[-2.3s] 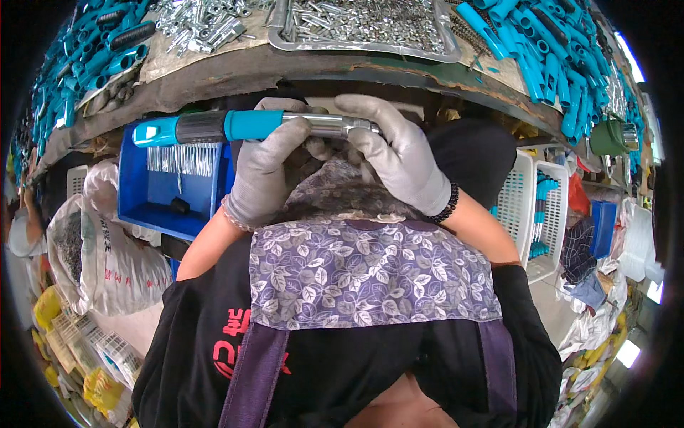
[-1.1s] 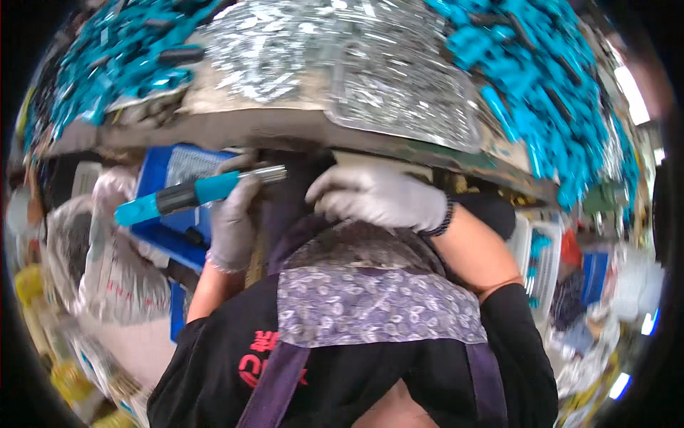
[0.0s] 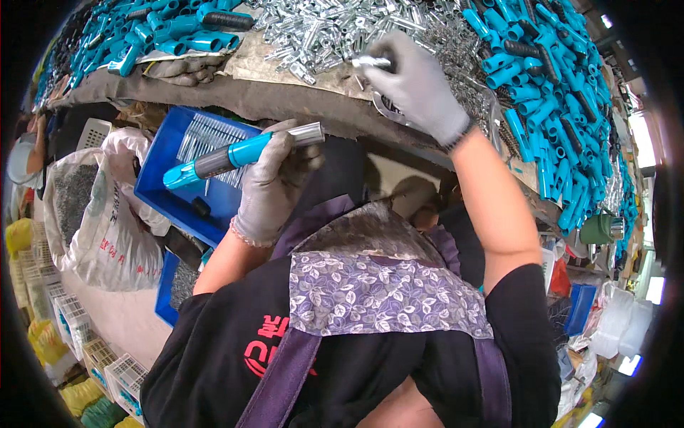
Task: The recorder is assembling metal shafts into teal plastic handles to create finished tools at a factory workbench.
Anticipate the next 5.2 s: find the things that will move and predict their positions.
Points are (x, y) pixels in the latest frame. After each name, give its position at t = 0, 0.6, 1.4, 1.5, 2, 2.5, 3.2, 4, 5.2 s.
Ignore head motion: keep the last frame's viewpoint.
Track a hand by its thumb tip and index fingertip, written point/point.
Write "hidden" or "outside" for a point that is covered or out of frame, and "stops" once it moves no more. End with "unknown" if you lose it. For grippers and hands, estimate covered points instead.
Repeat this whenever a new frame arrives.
teal angled tool handle with black grip and metal tube: (235, 156) (325, 175) (333, 179) (330, 177) (321, 179) (316, 180) (318, 178) (332, 171) (324, 173)
short silver nozzle fitting: (371, 62) (430, 210) (413, 206) (418, 207) (416, 209) (403, 205) (415, 201) (398, 206) (412, 204)
left hand: (283, 137)/(295, 123) (376, 191)/(381, 173) (374, 188)/(390, 188) (377, 188)/(389, 185) (375, 198)/(382, 185) (374, 195)/(380, 184) (373, 191)/(377, 178) (373, 190)/(385, 187) (378, 189)/(380, 182)
right hand: (372, 72)/(369, 61) (426, 214)/(424, 188) (412, 221)/(419, 200) (409, 221)/(418, 196) (410, 209)/(407, 193) (404, 209)/(398, 201) (412, 199)/(407, 183) (394, 227)/(396, 215) (409, 207)/(410, 183)

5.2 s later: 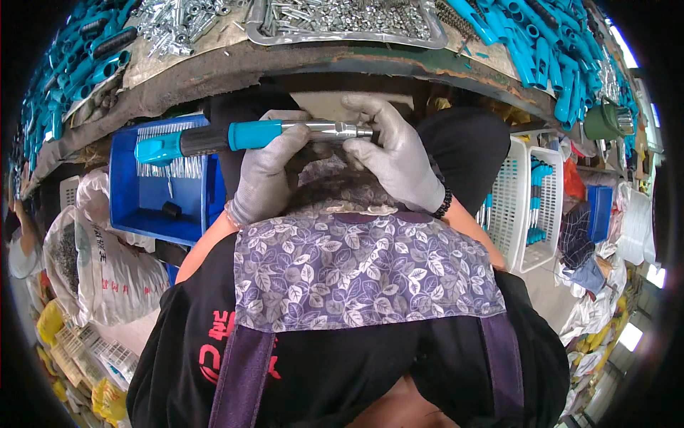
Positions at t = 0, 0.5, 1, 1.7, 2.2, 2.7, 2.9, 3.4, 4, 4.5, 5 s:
teal angled tool handle with black grip and metal tube: (235, 136) (236, 137) (401, 121) (390, 119) (377, 126) hidden hidden hidden (515, 227) (517, 220) (422, 207)
short silver nozzle fitting: (355, 131) (345, 131) hidden hidden hidden hidden hidden hidden hidden (486, 188) hidden
left hand: (299, 129)/(304, 119) (301, 128)/(304, 118) (343, 135)/(346, 119) (341, 92)/(329, 89) (353, 92)/(346, 87) (368, 127)/(363, 127) (360, 123)/(359, 117) (363, 119)/(360, 114) (469, 173)/(438, 179) (507, 186)/(484, 196) (479, 137)/(462, 133)
right hand: (350, 136)/(346, 108) (355, 134)/(352, 105) (458, 129)/(417, 122) (408, 120)/(413, 123) (388, 142)/(390, 122) (354, 145)/(356, 143) (352, 141)/(357, 140) (352, 136)/(355, 137) (551, 292)/(549, 256) (523, 259)/(525, 248) (433, 241)/(430, 245)

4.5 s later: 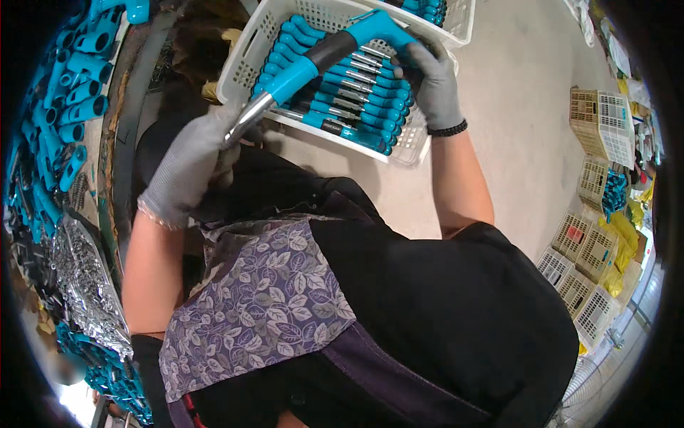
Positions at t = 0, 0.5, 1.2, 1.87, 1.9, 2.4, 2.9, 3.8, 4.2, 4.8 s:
teal angled tool handle with black grip and metal tube: (326, 53) (327, 120) hidden hidden hidden hidden hidden hidden hidden hidden
silver tubular metal shaft: hidden hidden hidden hidden hidden (24, 240) (62, 240) (80, 205) (83, 201) (118, 322)
teal plastic elbow piece: (39, 224) (39, 224) (39, 224) (40, 233) (40, 234) (42, 241) stops
left hand: (233, 98)/(254, 127) (145, 191)/(164, 170) (163, 335)/(158, 314) (108, 346)/(100, 331) (102, 343)/(96, 331) (85, 314)/(81, 307) (67, 286)/(64, 281) (42, 262)/(40, 259) (47, 230)/(46, 227) (144, 325)/(125, 320)
right hand: (421, 46)/(410, 31) (371, 123)/(378, 125) (169, 106)/(174, 94) (48, 215)/(50, 203) (48, 217)/(50, 205) unknown

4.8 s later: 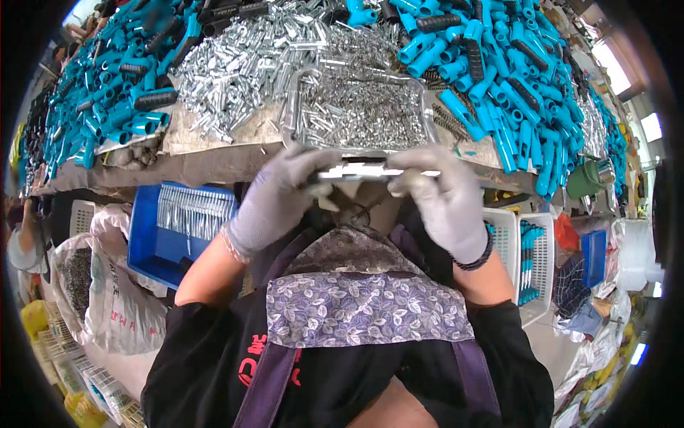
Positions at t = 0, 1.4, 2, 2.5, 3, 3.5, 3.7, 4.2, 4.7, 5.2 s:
silver tubular metal shaft: (369, 169) (317, 197) (319, 197) (299, 218) hidden hidden hidden (245, 210) (358, 220) (374, 235)
metal coil spring: hidden hidden (433, 101) (330, 199) hidden hidden hidden (252, 190) (379, 209) (398, 228)
thin metal plunger rod: hidden hidden hidden hidden hidden (159, 203) (160, 203) (268, 225) (423, 216) (413, 221)
left hand: (332, 193)/(342, 164) (305, 197)/(308, 195) (304, 204)/(305, 198) (282, 226)/(282, 218) (187, 236)/(186, 222) (169, 210)/(169, 208) (169, 212)/(169, 210) (252, 236)/(250, 231) (343, 225)/(343, 211) (362, 245)/(366, 228)
right hand: (403, 175)/(396, 167) (425, 118)/(424, 105) (425, 101)/(421, 86) (342, 189)/(341, 179) (305, 211)/(300, 188) (380, 200)/(377, 197) (378, 200)/(373, 196) (296, 232)/(280, 196) (436, 217)/(438, 210) (406, 224)/(406, 217)

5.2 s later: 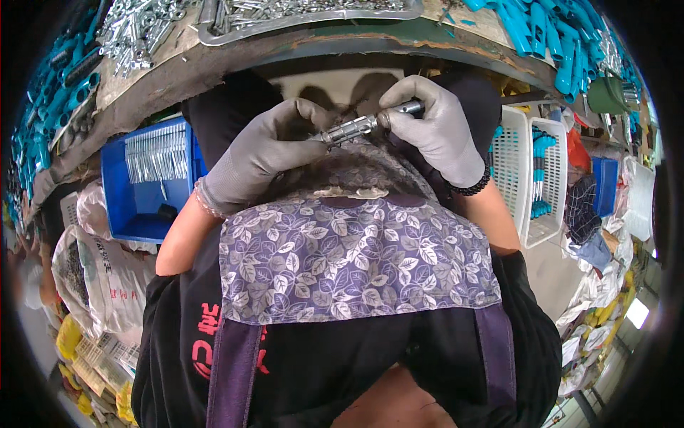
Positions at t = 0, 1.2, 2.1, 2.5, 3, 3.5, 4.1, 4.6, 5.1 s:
silver tubular metal shaft: (340, 134) (342, 116) (338, 115) (327, 134) (335, 124) (321, 123) (295, 119) (281, 154) (276, 154)
metal coil spring: (374, 122) (376, 102) (372, 97) (366, 114) hidden hidden hidden hidden hidden
thin metal plunger rod: (398, 111) (382, 103) (377, 98) (372, 112) (365, 108) (348, 108) (328, 96) hidden hidden
teal slotted plastic sleeve: outside outside outside outside outside outside (430, 66) (330, 128) (317, 132)
left hand: (322, 150)/(326, 125) (314, 135)/(319, 117) (316, 135)/(329, 104) (308, 160)/(330, 114) (312, 141)/(317, 126) (293, 142)/(300, 127) (267, 125)/(273, 122) (284, 139)/(288, 132) (282, 130)/(295, 122)
right hand: (387, 115)/(386, 106) (395, 94)/(384, 93) (387, 95)/(377, 90) (381, 113)/(369, 103) (378, 103)/(369, 101) (444, 40)/(443, 30) (466, 50)/(454, 33) (350, 121)/(340, 105) (339, 121)/(329, 109)

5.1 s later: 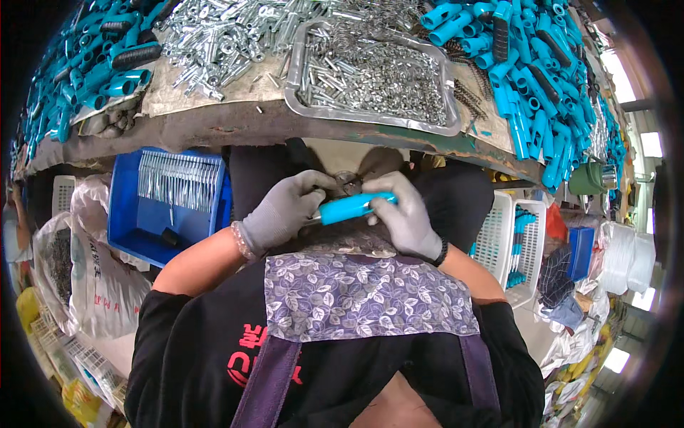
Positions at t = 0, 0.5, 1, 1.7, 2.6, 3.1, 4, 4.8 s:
silver tubular metal shaft: (314, 217) (320, 185) (285, 233) hidden (296, 215) (294, 224) (291, 239) (293, 215)
teal slotted plastic sleeve: (356, 207) (314, 191) (315, 187) (322, 199) (319, 137) (334, 137) (306, 171) (303, 133)
left hand: (324, 198)/(333, 191) (310, 200)/(324, 187) (308, 188)/(328, 186) (313, 201)/(336, 191) (311, 156)/(316, 128) (326, 164)/(321, 123) (282, 158)/(323, 159) (272, 118)/(318, 129)
right hand: (375, 201)/(367, 189) (344, 134)/(337, 116) (353, 142)/(347, 134) (337, 205)/(341, 189) (377, 93)/(373, 84) (339, 155)/(346, 144) (379, 100)/(373, 92) (381, 100)/(369, 84)

